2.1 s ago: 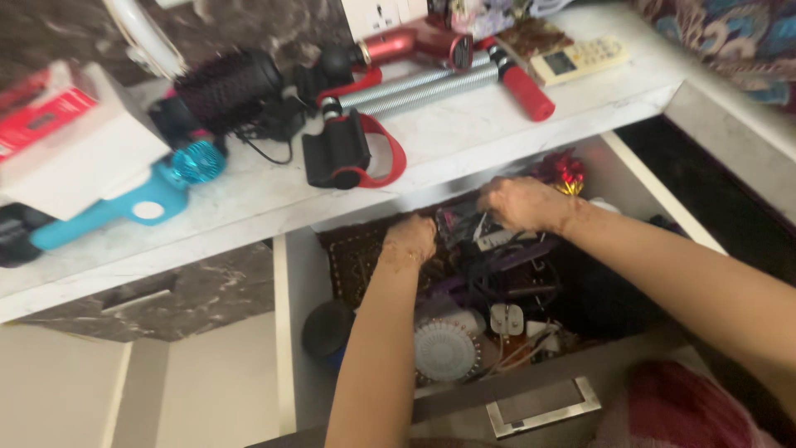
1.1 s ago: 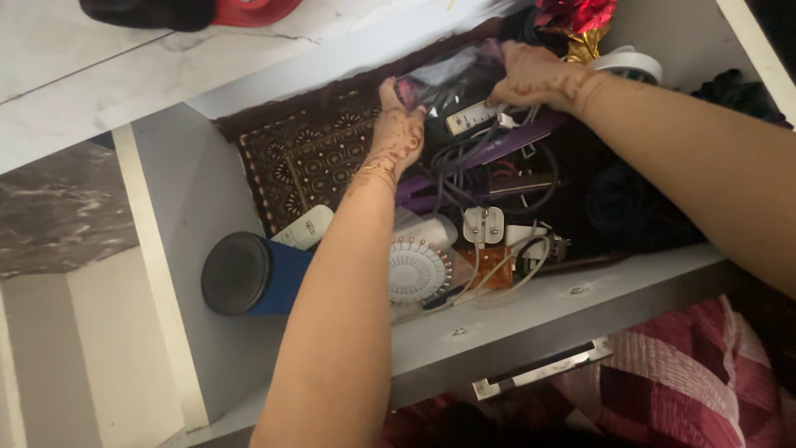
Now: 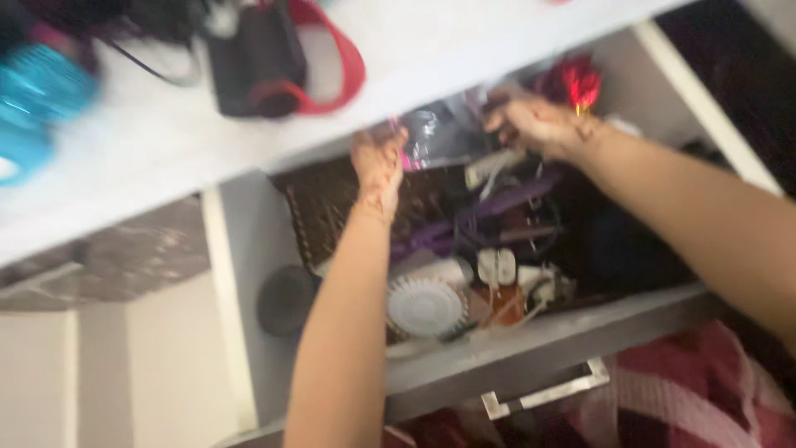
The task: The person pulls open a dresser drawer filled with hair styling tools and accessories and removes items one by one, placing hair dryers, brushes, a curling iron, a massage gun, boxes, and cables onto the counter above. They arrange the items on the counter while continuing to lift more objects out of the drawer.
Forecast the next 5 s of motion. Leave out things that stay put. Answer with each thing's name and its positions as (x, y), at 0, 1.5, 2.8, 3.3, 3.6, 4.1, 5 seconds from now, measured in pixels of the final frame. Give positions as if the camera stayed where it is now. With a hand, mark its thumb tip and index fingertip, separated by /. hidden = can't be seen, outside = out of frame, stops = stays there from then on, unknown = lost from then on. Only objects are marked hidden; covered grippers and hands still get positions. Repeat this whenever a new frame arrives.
clear plastic packet with black contents: (443, 132) outside outside stops
small white remote with grey buttons: (491, 167) (491, 167) (491, 167) (491, 167) (491, 167) (480, 163) (459, 120)
left hand: (380, 111)/(374, 97) outside (444, 51)/(446, 11) (422, 162)/(423, 167) (448, 144)/(450, 147) (450, 190)/(443, 159) (448, 140)/(432, 113)
right hand: (494, 108)/(480, 91) outside outside (489, 134)/(474, 132) (488, 137)/(476, 128) (505, 158)/(508, 139) (484, 111)/(472, 106)

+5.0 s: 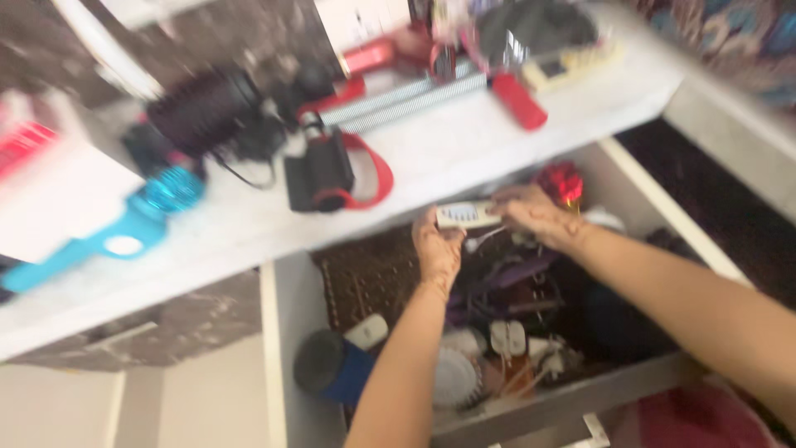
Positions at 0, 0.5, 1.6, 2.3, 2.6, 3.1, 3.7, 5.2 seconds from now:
small white remote with grey buttons: (468, 214) (486, 186) (385, 27) stops
red and gold foil rose: (563, 188) (563, 188) (563, 188) (563, 188) (563, 188) (563, 188) (563, 188) (537, 194)
left hand: (462, 227)/(447, 205) (460, 210)/(443, 190) (375, 83)/(336, 25) (371, 77)/(343, 10) (383, 101)/(384, 69) (457, 239)/(454, 241) (440, 269)/(436, 269) (493, 269)/(483, 246)
right hand: (490, 204)/(481, 200) (519, 168)/(505, 160) (427, 12)/outside (445, 14)/outside (458, 15)/outside (505, 218)/(481, 218) (510, 235)/(504, 236) (526, 195)/(523, 184)

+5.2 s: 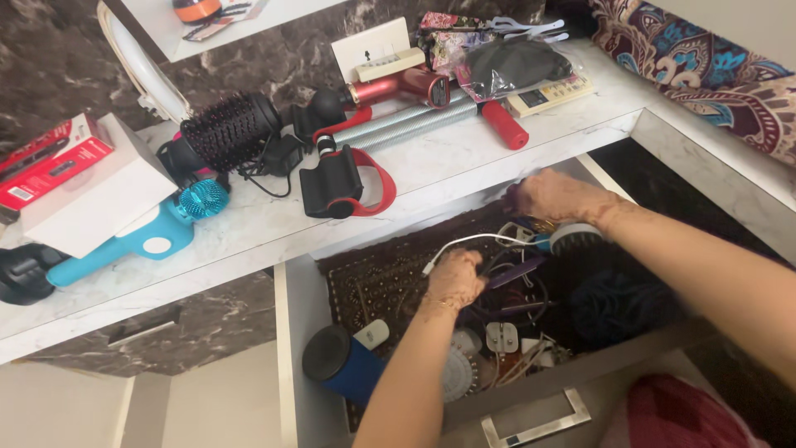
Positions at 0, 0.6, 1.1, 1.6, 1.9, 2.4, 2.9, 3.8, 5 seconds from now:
red and gold foil rose: (527, 209) (495, 221) (417, 132) (349, 78) (348, 64) (349, 60) (339, 54) stops
black domed gadget with blue band: hidden (533, 205) (533, 205) (533, 205) (533, 205) (533, 205) (533, 205) (533, 205) (524, 227)
left hand: (489, 281)/(479, 260) (484, 247)/(475, 207) (402, 144)/(383, 122) (322, 98)/(298, 75) (315, 88)/(290, 80) (320, 101)/(295, 75) (316, 86)/(272, 41) (495, 238)/(496, 226) (515, 251)/(505, 212)
right hand: (517, 210)/(514, 201) (504, 232)/(490, 229) (508, 152)/(492, 156) (470, 50)/(441, 47) (448, 32)/(451, 23) (434, 46)/outside (445, 24)/outside (549, 200)/(535, 197) (525, 250)/(525, 207)

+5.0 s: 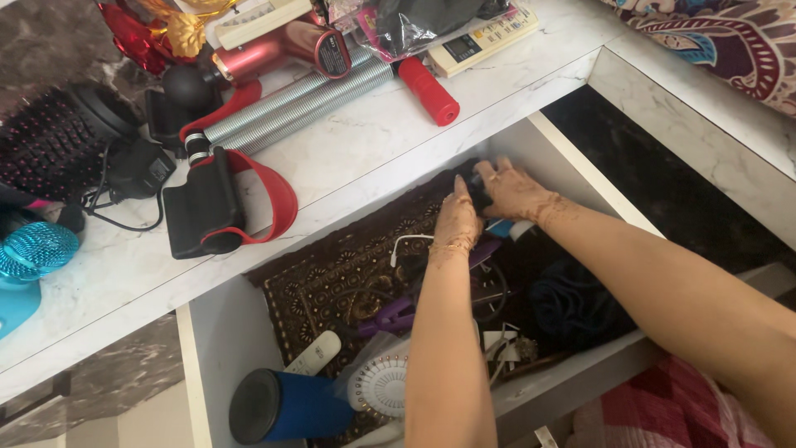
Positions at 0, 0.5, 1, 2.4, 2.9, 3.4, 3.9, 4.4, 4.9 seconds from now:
black domed gadget with blue band: (478, 190) (482, 179) (386, 117) (282, 134) stops
cream hair claw clip: (457, 215) (457, 215) (457, 215) (457, 215) (457, 215) (449, 221) (444, 217) (451, 197) (200, 86)
left hand: (472, 216)/(457, 173) (493, 220)/(466, 172) (420, 163)/(351, 103) (367, 222)/(364, 205) (420, 190)/(425, 191) (463, 241)/(458, 231) (452, 238)/(449, 228) (471, 208)/(449, 187) (251, 117)/(224, 84)
right hand: (482, 215)/(477, 166) (490, 205)/(474, 160) (407, 144)/(395, 58) (428, 155)/(415, 152) (470, 198)/(464, 198) (462, 223)/(459, 223) (459, 220)/(451, 212) (468, 176)/(458, 169) (284, 88)/(261, 76)

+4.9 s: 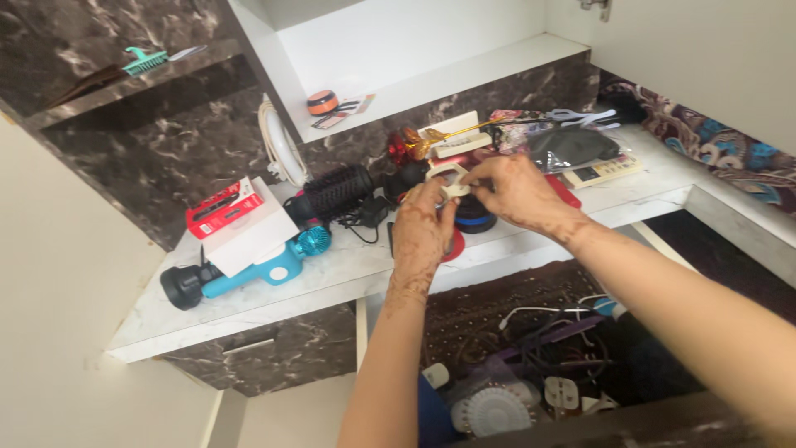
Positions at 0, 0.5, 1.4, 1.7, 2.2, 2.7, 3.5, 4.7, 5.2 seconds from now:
cream hair claw clip: (448, 180) (424, 191) (425, 198) stops
purple hair straightener with cord: (537, 345) (537, 345) (537, 345) (537, 345) (537, 345) (526, 358) (540, 302) (434, 155) (431, 167)
left hand: (455, 200)/(447, 182) (426, 212)/(419, 197) (497, 275)/(495, 267) (497, 327)/(498, 326) (503, 390)/(506, 362) (507, 396)/(510, 371) (515, 338)/(509, 303) (402, 184)/(396, 151) (402, 204)/(389, 162)
right hand: (475, 188)/(463, 181) (447, 196)/(444, 198) (510, 243)/(496, 237) (546, 304)/(535, 301) (581, 382)/(537, 339) (589, 381)/(531, 345) (607, 312)/(556, 276) (485, 155)/(461, 122) (479, 170)/(459, 116)

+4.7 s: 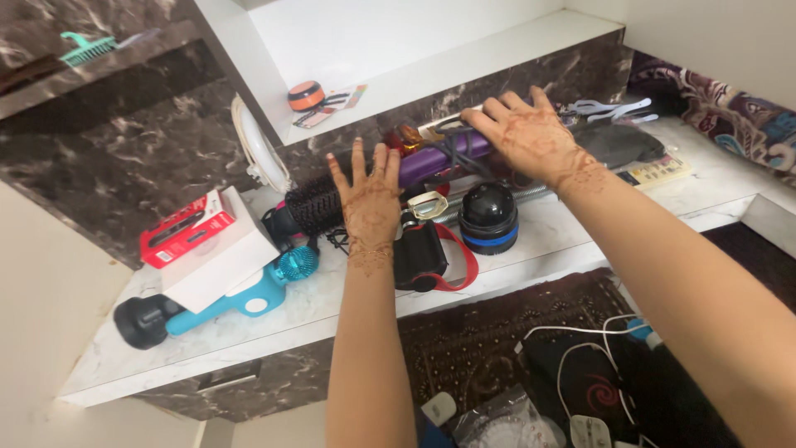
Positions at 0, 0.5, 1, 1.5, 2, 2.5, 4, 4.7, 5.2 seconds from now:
purple hair straightener with cord: (438, 157) (434, 169) (429, 176) stops
white charger plug with cable: (590, 433) (590, 433) (590, 433) (590, 433) (590, 433) (585, 441) (543, 29) (400, 142) (399, 153)
left hand: (399, 187)/(392, 149) (400, 208)/(384, 162) (399, 224)/(384, 179) (536, 347)/(532, 339) (541, 404)/(545, 406) (553, 443)/(558, 425) (437, 243)/(451, 233) (339, 177)/(330, 167) (363, 200)/(334, 191)
right hand: (495, 153)/(467, 115) (487, 170)/(464, 108) (538, 172)/(518, 134) (569, 323)/(560, 318) (604, 414)/(600, 418) outside/(582, 432) (530, 68)/(544, 10) (406, 157)/(397, 121) (406, 162)/(400, 127)

